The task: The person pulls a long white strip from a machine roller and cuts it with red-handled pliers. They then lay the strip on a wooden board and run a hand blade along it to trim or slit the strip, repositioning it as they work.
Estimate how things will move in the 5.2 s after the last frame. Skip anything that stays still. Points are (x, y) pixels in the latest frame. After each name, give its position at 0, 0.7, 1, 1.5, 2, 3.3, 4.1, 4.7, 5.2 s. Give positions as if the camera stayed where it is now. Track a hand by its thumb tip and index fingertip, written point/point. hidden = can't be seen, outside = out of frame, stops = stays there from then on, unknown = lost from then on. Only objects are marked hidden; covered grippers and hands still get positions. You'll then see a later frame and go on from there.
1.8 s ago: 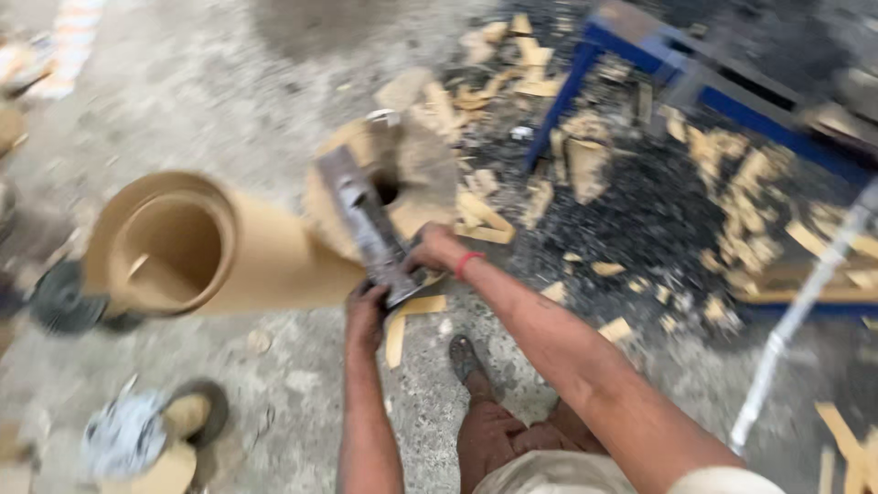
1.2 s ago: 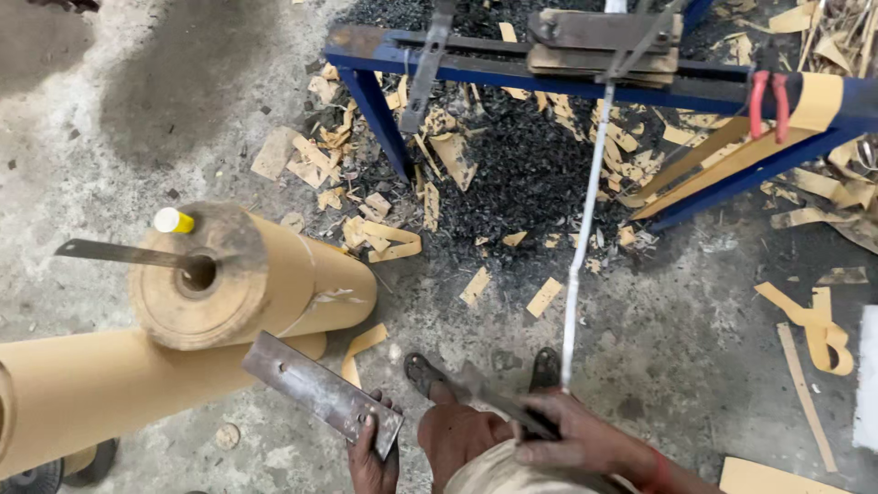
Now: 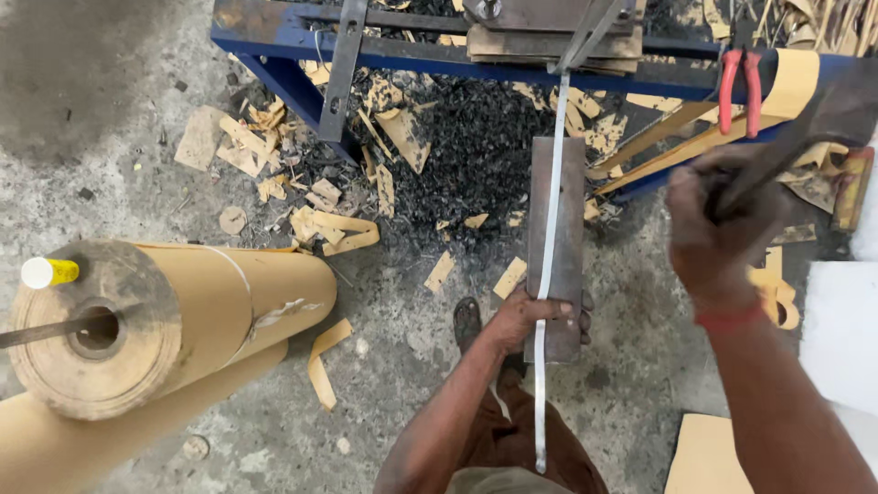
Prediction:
wide rusty metal plate: (554, 247) (545, 278) (547, 280) (544, 285) (543, 284) (541, 337) (544, 418) (529, 419) (544, 298)
dark flat metal striking bar: (782, 151) (667, 282) (649, 272) (582, 295) (564, 282) (598, 324) (648, 439) (574, 394) (567, 262)
left hand: (559, 310)/(574, 298) (562, 347)/(563, 332) (564, 353)/(568, 344) (561, 356)/(560, 348) (556, 356)/(555, 337) (549, 395)/(551, 366) outside/(552, 473) outside/(542, 452) (551, 356)/(561, 336)
right hand: (664, 187)/(682, 190) (620, 264)/(621, 261) (613, 294)/(618, 279) (597, 317)/(605, 309) (602, 314)/(606, 298) (602, 348)/(609, 325) (611, 436)/(620, 424) (594, 444)/(603, 413) (600, 293)/(610, 279)

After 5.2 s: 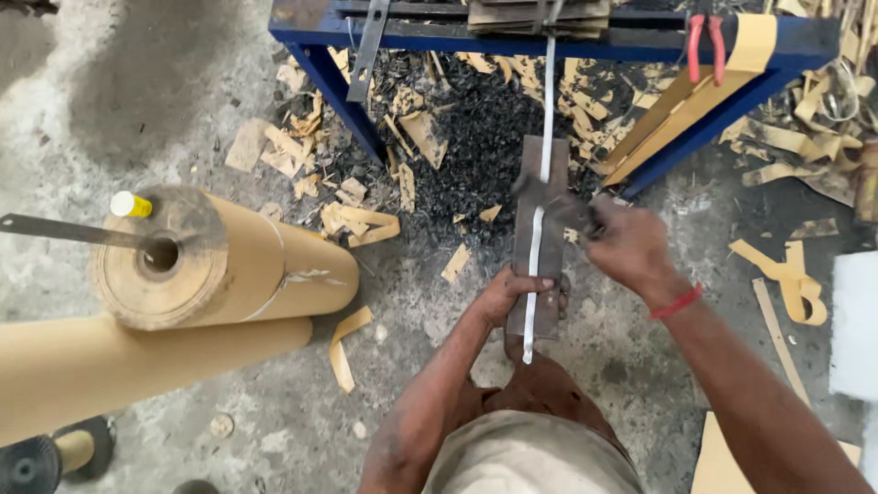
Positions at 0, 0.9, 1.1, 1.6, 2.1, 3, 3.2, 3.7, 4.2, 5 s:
wide rusty metal plate: (539, 239) (517, 186) (517, 170) (521, 187) (532, 219) (529, 234) (531, 241) (532, 249) (544, 280) (548, 342)
dark flat metal striking bar: (560, 206) (635, 164) (617, 162) (615, 188) (660, 263) (648, 253) (597, 248) (636, 264) (632, 309) (549, 342)
long silvery-white strip: (542, 195) (531, 203) (526, 204) (533, 207) (548, 215) (547, 211) (551, 211) (553, 210) (562, 223) (575, 212)
left hand: (546, 289)/(557, 276) (543, 242)/(536, 237) (528, 228)/(502, 175) (534, 249)/(496, 210) (547, 271)/(526, 246) (542, 296)/(500, 245) (550, 301)/(509, 233) (551, 311)/(513, 237) (569, 341)/(522, 270) (596, 421)/(570, 383)
right hand: (590, 232)/(598, 218) (593, 187)/(591, 186) (582, 173)/(577, 175) (574, 188)/(573, 190) (594, 233)/(588, 247) (584, 248)/(586, 252) (573, 254)/(578, 243) (575, 262)/(579, 261) (565, 298)/(566, 293) (549, 358)/(558, 350)

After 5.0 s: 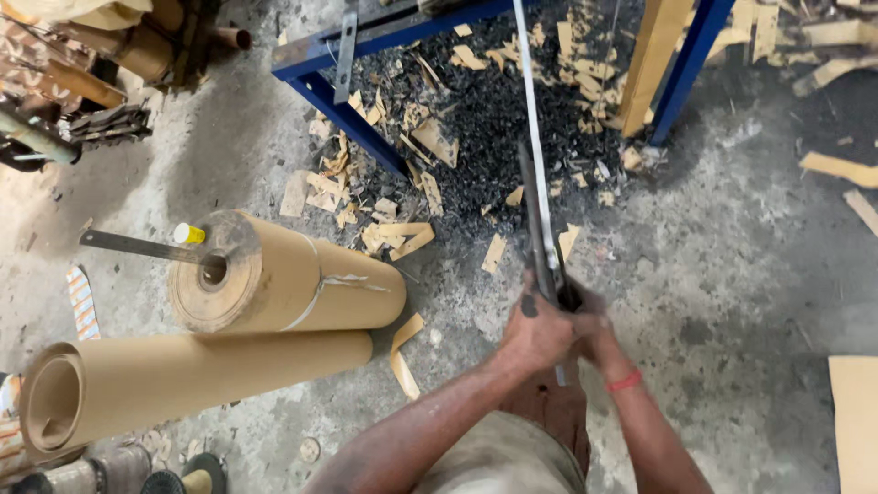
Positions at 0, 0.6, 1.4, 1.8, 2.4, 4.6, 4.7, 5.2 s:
wide rusty metal plate: (539, 258) (540, 287) (562, 289) (522, 176) (531, 128) (424, 380) (439, 363) (482, 218)
dark flat metal striking bar: (564, 279) (660, 282) (597, 303) (623, 138) (564, 76) outside outside (527, 146)
long silvery-white strip: (535, 130) (535, 130) (535, 130) (536, 127) (533, 138) (541, 71) stops
long silvery-white strip: outside outside outside outside outside outside outside (516, 151)
left hand: (601, 322)/(576, 298) (606, 366)/(585, 334) (562, 359)/(583, 328) (570, 191)/(524, 173) (552, 164)/(550, 151) (431, 371)/(463, 372) (437, 360)/(469, 360) (494, 241)/(499, 240)
right hand: (568, 293)/(576, 284) (581, 308)/(585, 304) (639, 322)/(651, 294) (588, 165)/(588, 171) (570, 103)/(579, 92) outside outside (508, 174)/(501, 171)

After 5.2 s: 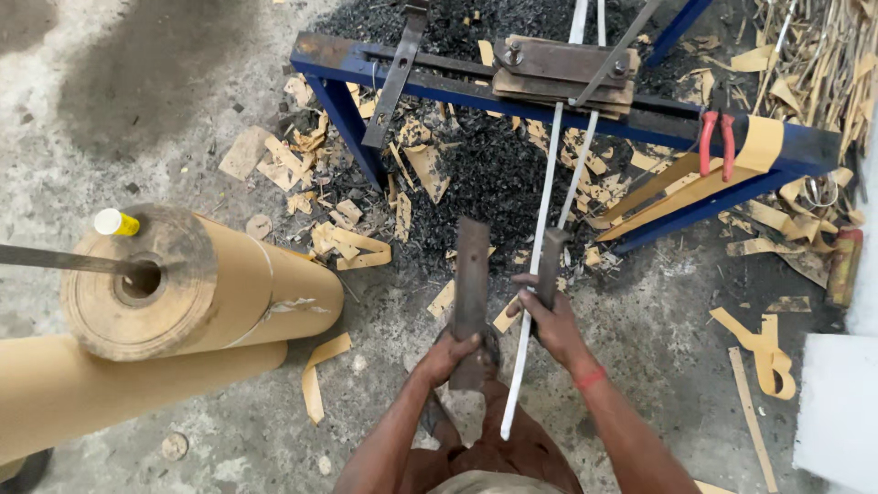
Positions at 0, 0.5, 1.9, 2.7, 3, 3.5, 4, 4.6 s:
wide rusty metal plate: (471, 302) (539, 266) (541, 306) (528, 327) (520, 340) (517, 360) (509, 410) (502, 429)
dark flat metal striking bar: (549, 270) (577, 226) (666, 305) (563, 320) (567, 341) (565, 370) (551, 400) (650, 481)
long silvery-white strip: (535, 268) (537, 273) (534, 289) (526, 289) (526, 304) (525, 320) (499, 437) (499, 437)
left hand: (478, 336)/(477, 326) (537, 326)/(547, 296) (541, 380)/(544, 369) (527, 382)/(534, 355) (525, 401)/(534, 374) (517, 432)/(529, 397) outside/(524, 451) outside/(515, 480)
right hand: (522, 291)/(514, 280) (605, 252)/(607, 235) (599, 377)/(598, 355) (597, 359)/(596, 342) (600, 371)/(599, 358) (592, 411)/(592, 390) (578, 447)/(585, 425) (587, 464)/(593, 466)

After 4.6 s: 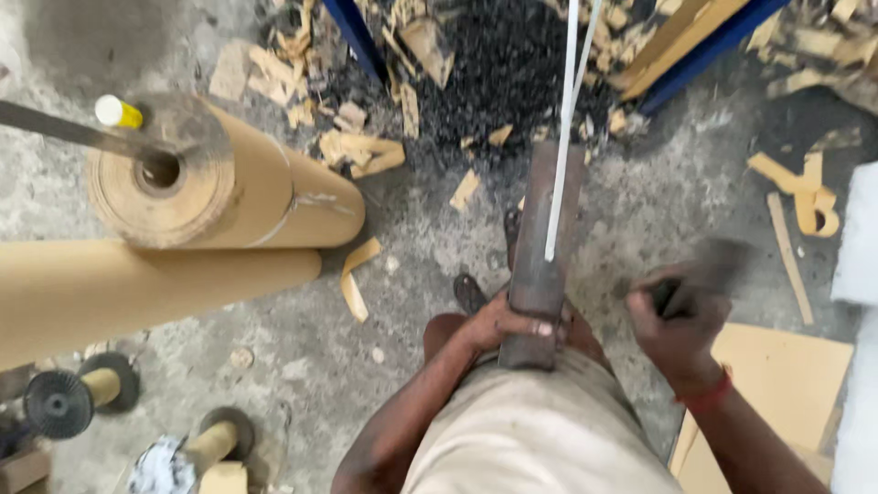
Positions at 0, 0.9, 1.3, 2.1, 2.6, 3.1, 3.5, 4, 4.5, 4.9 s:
wide rusty metal plate: (543, 255) (537, 40) (531, 62) (538, 119) (543, 141) (545, 151) (547, 162) (556, 199) (541, 246) (547, 268)
dark flat metal striking bar: (700, 277) (653, 36) (552, 60) (645, 149) (675, 174) (655, 161) (582, 158) (563, 233) (589, 253) (542, 273)
long silvery-white strip: (567, 117) (565, 75) (575, 79) (573, 93) (579, 107) (579, 91) (575, 81) (582, 76) (575, 99) (575, 99)
left hand: (546, 328)/(561, 301) (548, 109)/(512, 46) (551, 133)/(547, 105) (557, 187)/(514, 104) (562, 204)/(534, 179) (566, 220)/(525, 168) (586, 223)/(529, 141) (584, 262)/(535, 185) (589, 322)/(596, 303) (583, 332)/(561, 293)
right hand: (633, 275)/(639, 279) (594, 40)/(590, 50) (547, 59)/(551, 43) (578, 151)/(568, 157) (582, 166)/(589, 174) (580, 149)/(582, 150) (553, 181)/(558, 174) (549, 237)/(558, 220) (555, 271)/(559, 274) (538, 295)/(544, 290)

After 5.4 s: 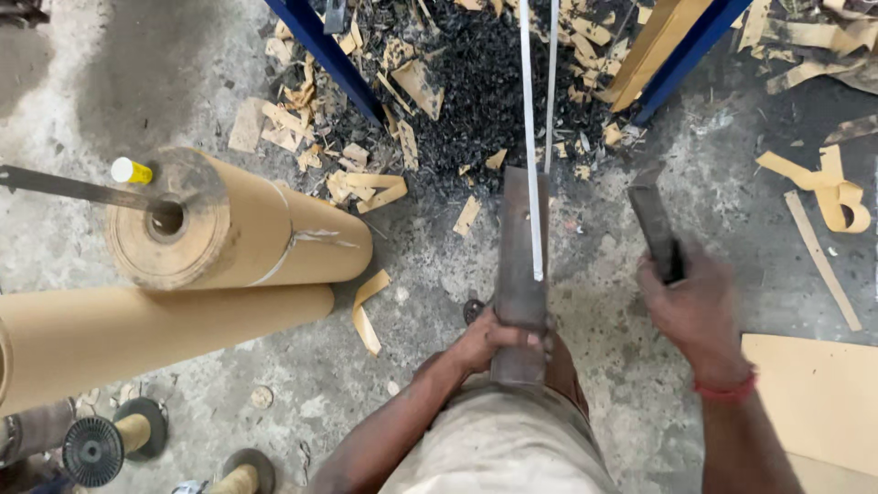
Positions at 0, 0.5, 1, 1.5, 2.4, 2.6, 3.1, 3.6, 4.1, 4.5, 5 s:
wide rusty metal plate: (521, 277) (539, 288) (397, 354) (414, 325) (561, 93) (556, 85) (557, 96) (558, 125) (556, 142) (558, 162) (563, 181)
dark flat metal striking bar: (656, 233) (568, 293) (559, 44) outside outside outside (659, 56) (639, 110) (637, 139) (636, 134) (635, 171)
long silvery-white strip: (530, 130) (530, 130) (520, 74) stops
long silvery-white strip: outside outside outside outside (557, 114) (553, 112) (557, 109) (556, 104) (554, 107) (553, 99) (555, 96)
left hand: (531, 341)/(546, 304) (538, 358)/(549, 302) (427, 355)/(440, 354) (440, 331)/(450, 329) (550, 131)/(578, 131) (570, 131)/(581, 116) (574, 156)/(583, 141) (578, 180)/(583, 164) (574, 201)/(577, 171) (571, 223)/(569, 185) (575, 248)/(583, 215)
right hand: (638, 265)/(649, 261) (604, 314)/(603, 284) (517, 59)/(508, 61) outside outside (612, 20)/outside (614, 83)/(621, 73) (620, 127)/(624, 111) (627, 163)/(632, 151) (627, 164)/(629, 151) (636, 195)/(637, 181)

